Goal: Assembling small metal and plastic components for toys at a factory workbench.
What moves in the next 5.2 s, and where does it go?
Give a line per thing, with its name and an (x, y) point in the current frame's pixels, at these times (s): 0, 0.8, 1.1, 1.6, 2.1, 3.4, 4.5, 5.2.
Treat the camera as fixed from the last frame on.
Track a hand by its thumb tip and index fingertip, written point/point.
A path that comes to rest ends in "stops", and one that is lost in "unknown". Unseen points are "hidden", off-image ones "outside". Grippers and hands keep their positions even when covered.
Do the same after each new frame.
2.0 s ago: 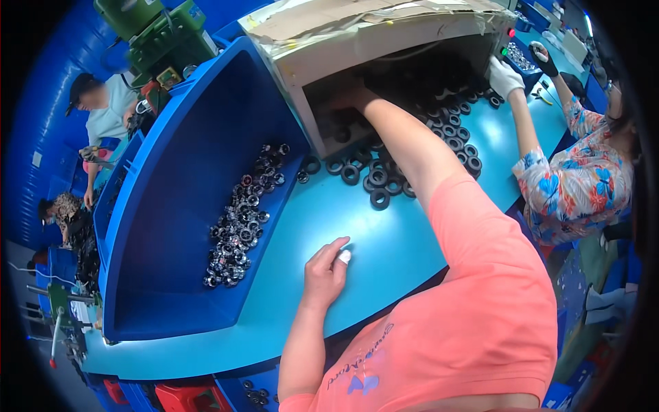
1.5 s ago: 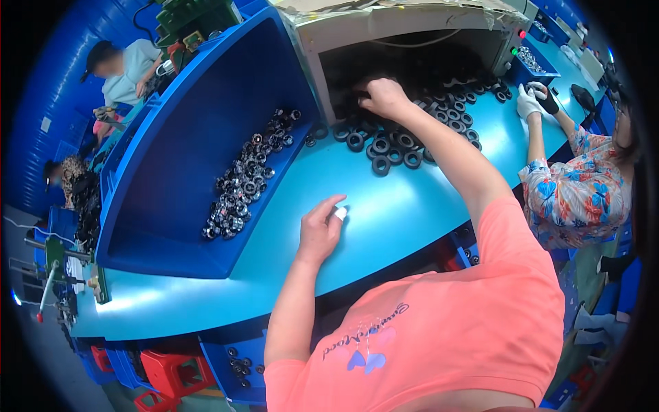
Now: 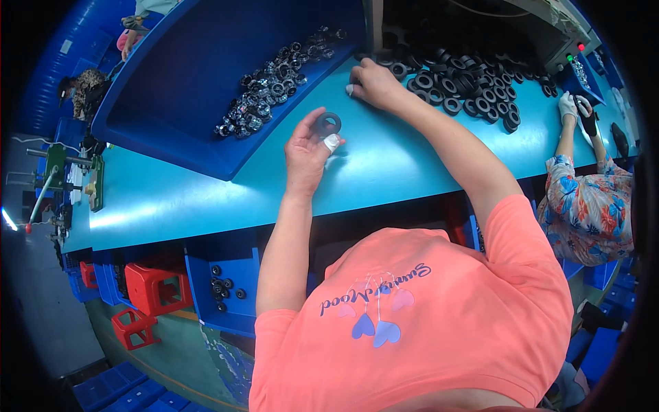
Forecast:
black rubber toy tire: (328, 125) (324, 126) (310, 123) (316, 125) (317, 126) (322, 127) stops
chrome toy wheel hub: hidden (343, 124) (347, 116) (344, 112) (345, 112) (333, 125) (323, 133) (323, 131)
left hand: (338, 136)/(325, 110) (338, 134)/(324, 111) (291, 127)/(315, 111) (301, 130)/(319, 110) (303, 133)/(317, 110) (313, 137)/(321, 111) (329, 132)/(325, 118) (324, 127)/(324, 116)
right hand: (352, 91)/(356, 82) (339, 121)/(331, 126) (347, 112)/(331, 113) (353, 118)/(333, 105) (354, 115)/(337, 105) (338, 136)/(337, 118) (338, 138)/(330, 124) (337, 136)/(331, 125)

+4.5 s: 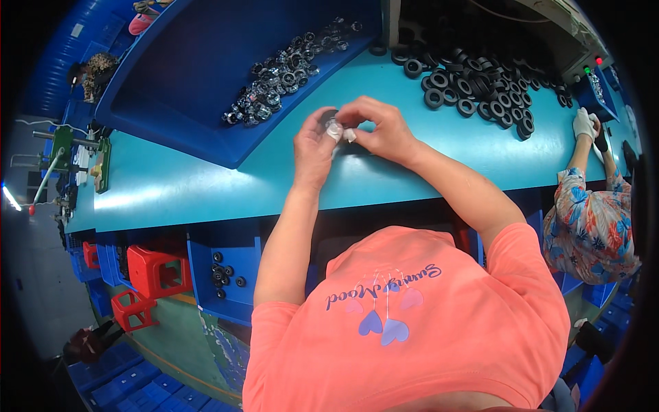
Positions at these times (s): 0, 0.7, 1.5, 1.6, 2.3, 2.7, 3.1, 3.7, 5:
black rubber toy tire: (329, 121) (334, 121) (342, 121) (341, 121) (341, 126) (342, 127) (311, 149) hidden hidden
chrome toy wheel hub: (334, 126) (333, 124) (345, 120) (345, 120) (343, 126) (345, 126) (312, 149) hidden hidden
black rubber toy tire: (377, 48) (377, 48) (377, 48) (377, 48) (377, 48) (377, 48) (377, 48) (375, 46) (323, 129)
left hand: (340, 125)/(337, 111) (335, 120)/(336, 109) (348, 132)/(339, 106) (349, 133)/(342, 108) (352, 139)/(344, 114) (353, 140)/(350, 119) (319, 163)/(305, 137) (230, 258)/(214, 242) (312, 132)/(320, 110)
right hand: (349, 132)/(341, 118) (348, 130)/(342, 118) (349, 119)/(344, 116) (351, 119)/(344, 117) (353, 130)/(345, 121) (354, 125)/(346, 123) (360, 110)/(356, 104) (382, 57)/(372, 41) (346, 75)/(338, 74)

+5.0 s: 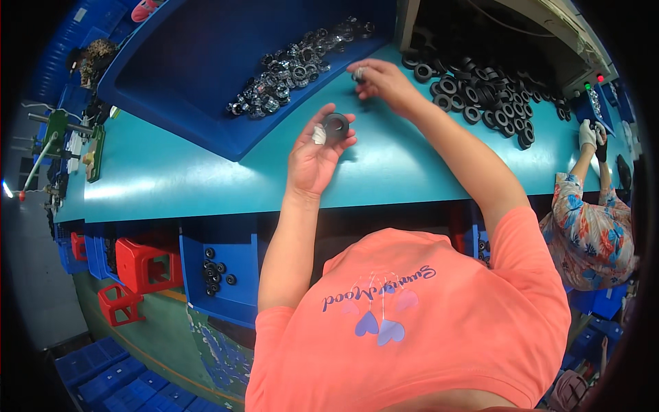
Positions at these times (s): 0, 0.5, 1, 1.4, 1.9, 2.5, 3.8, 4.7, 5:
chrome toy wheel hub: (357, 76) (352, 121) (356, 129) (376, 108) (362, 110) (359, 116) (351, 129) (345, 133) (342, 134)
left hand: (322, 127)/(331, 107) (323, 127)/(332, 110) (342, 126)/(345, 114) (319, 126)/(336, 113) (323, 128)/(335, 112) (323, 129)/(333, 112) (336, 131)/(341, 113) (348, 133)/(347, 118) (347, 132)/(345, 120)
right hand: (358, 74)/(349, 72) (356, 128)/(346, 120) (351, 142)/(355, 127) (374, 107)/(364, 97) (367, 120)/(356, 99) (365, 129)/(354, 109) (359, 134)/(353, 122) (353, 133)/(350, 129) (355, 134)/(349, 130)

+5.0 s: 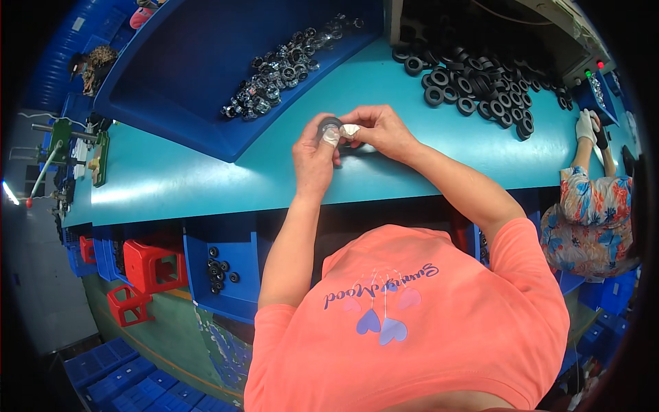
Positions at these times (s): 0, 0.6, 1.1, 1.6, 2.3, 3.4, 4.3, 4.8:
black rubber toy tire: (331, 129) (331, 132) (332, 125) (346, 126) (338, 127) stops
chrome toy wheel hub: (331, 131) (331, 133) (334, 125) (337, 125) (340, 126) stops
left hand: (335, 129)/(334, 117) (332, 129)/(333, 118) (342, 138)/(330, 110) (340, 140)/(343, 112) (348, 140)/(338, 112) (355, 143)/(346, 114) (344, 137)/(343, 115) (344, 136)/(344, 115)
right hand: (343, 130)/(338, 127) (344, 135)/(340, 131) (345, 127)/(338, 122) (343, 130)/(343, 123) (347, 125)/(341, 123) (348, 129)/(342, 126) (349, 125)/(337, 116) (349, 127)/(339, 111)

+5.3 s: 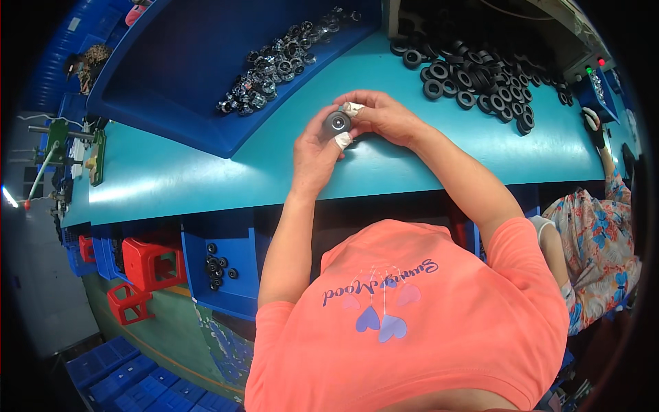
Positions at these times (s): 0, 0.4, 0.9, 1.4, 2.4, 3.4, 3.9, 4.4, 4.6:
left hand: (351, 135)/(336, 106) (351, 132)/(338, 110) (304, 118)/(323, 109) (336, 127)/(328, 105) (333, 124)/(337, 109) (350, 137)/(340, 110) (346, 133)/(340, 109) (336, 128)/(337, 110) (353, 133)/(340, 107)
right hand: (345, 111)/(335, 106) (345, 114)/(334, 108) (343, 126)/(334, 121) (343, 124)/(334, 117) (344, 116)/(340, 124) (346, 110)/(342, 122) (346, 108)/(343, 120) (346, 108)/(340, 118) (348, 107)/(338, 115)

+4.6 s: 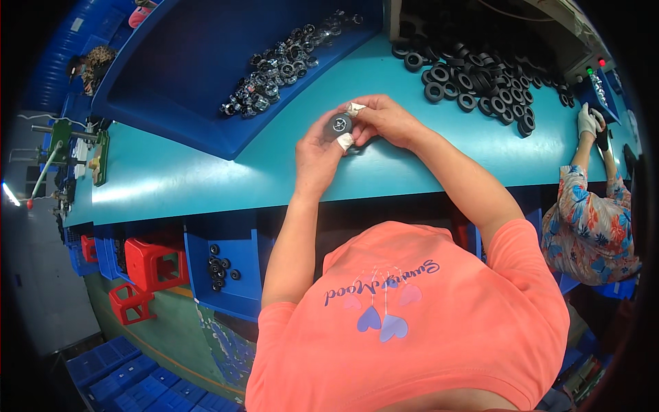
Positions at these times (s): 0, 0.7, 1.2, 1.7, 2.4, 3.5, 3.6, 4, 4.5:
black rubber toy tire: (340, 125) (237, 213) (308, 163) (308, 163) (308, 163) hidden hidden hidden hidden
chrome toy wheel hub: (339, 125) (238, 213) (309, 163) (308, 163) (308, 162) hidden hidden hidden hidden
left hand: (354, 136)/(341, 110) (254, 211)/(229, 210) (314, 176)/(297, 155) (299, 173)/(299, 159) (305, 177)/(300, 158) (223, 263)/(211, 254) (225, 258)/(216, 250) (342, 190)/(340, 180) (345, 184)/(345, 175)
right hand: (349, 110)/(339, 118) (359, 105)/(352, 102) (353, 113)/(347, 109) (321, 158)/(311, 147) (323, 159)/(313, 153) (356, 142)/(347, 135) (359, 131)/(350, 123) (422, 43)/(423, 26) (412, 45)/(417, 29)

